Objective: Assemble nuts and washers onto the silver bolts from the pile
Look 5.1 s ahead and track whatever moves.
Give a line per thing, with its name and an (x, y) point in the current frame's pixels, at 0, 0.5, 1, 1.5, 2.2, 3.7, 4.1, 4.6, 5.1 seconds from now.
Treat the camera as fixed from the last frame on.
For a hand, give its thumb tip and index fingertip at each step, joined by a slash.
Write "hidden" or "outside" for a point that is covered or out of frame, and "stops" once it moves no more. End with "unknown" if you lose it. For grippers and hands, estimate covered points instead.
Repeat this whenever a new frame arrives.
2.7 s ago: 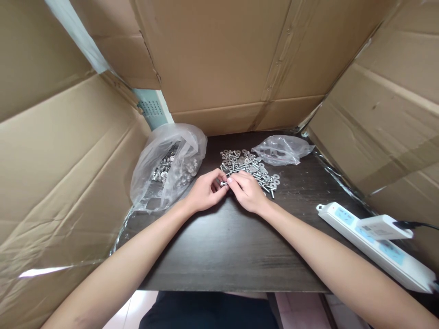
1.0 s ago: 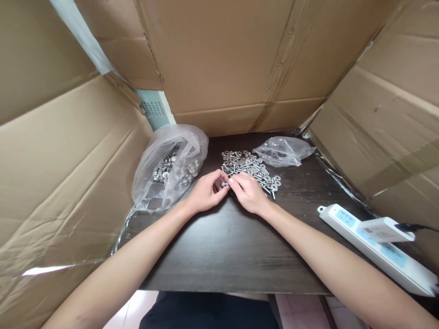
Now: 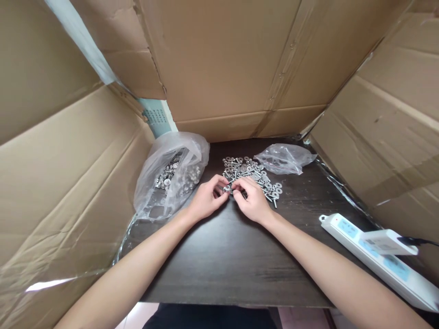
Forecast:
silver bolt with nut and washer: (228, 189) (226, 196) (210, 203) (210, 202) (211, 201) (229, 193) stops
left hand: (229, 193)/(228, 185) (228, 199)/(232, 190) (212, 174)/(220, 178) (214, 174)/(222, 181) (217, 182)/(227, 187) (226, 190)/(226, 185) (227, 190)/(225, 187) stops
right hand: (235, 189)/(234, 192) (229, 197)/(229, 195) (216, 213)/(211, 207) (214, 215)/(207, 209) (209, 221)/(205, 209) (228, 194)/(227, 194) stops

